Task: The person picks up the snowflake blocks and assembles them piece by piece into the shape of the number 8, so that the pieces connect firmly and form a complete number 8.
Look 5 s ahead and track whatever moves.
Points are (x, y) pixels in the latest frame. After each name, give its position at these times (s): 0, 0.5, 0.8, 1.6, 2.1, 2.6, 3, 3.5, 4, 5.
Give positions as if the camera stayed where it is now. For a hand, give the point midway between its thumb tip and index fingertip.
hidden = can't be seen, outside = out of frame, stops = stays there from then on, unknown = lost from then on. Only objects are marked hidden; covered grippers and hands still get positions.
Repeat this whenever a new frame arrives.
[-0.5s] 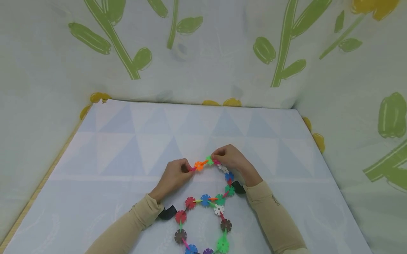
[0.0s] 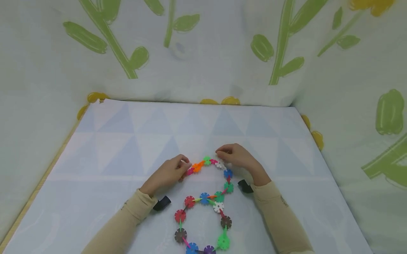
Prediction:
colorful snowflake block figure 8: (205, 198) (204, 197) (204, 188) (202, 186) (203, 185) (202, 188) (203, 190) (202, 189) (202, 189) (200, 185)
left hand: (189, 168) (196, 171) (190, 163) (185, 180) (187, 175) stops
right hand: (216, 154) (225, 177) (221, 163) (204, 187) (206, 186) (191, 185) (194, 183) (197, 181) (197, 181) (208, 181)

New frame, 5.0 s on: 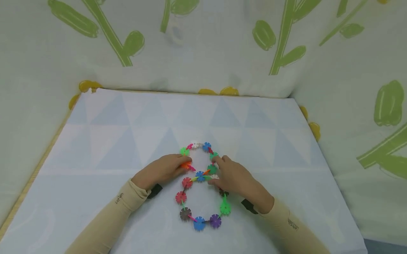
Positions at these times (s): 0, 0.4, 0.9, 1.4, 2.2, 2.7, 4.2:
colorful snowflake block figure 8: (200, 177) (200, 178) (201, 178) (200, 178) (199, 162) stops
left hand: (187, 168) (190, 169) (190, 172) (190, 173) (192, 161) (190, 156) (192, 156)
right hand: (208, 173) (206, 177) (206, 176) (203, 177) (201, 162) stops

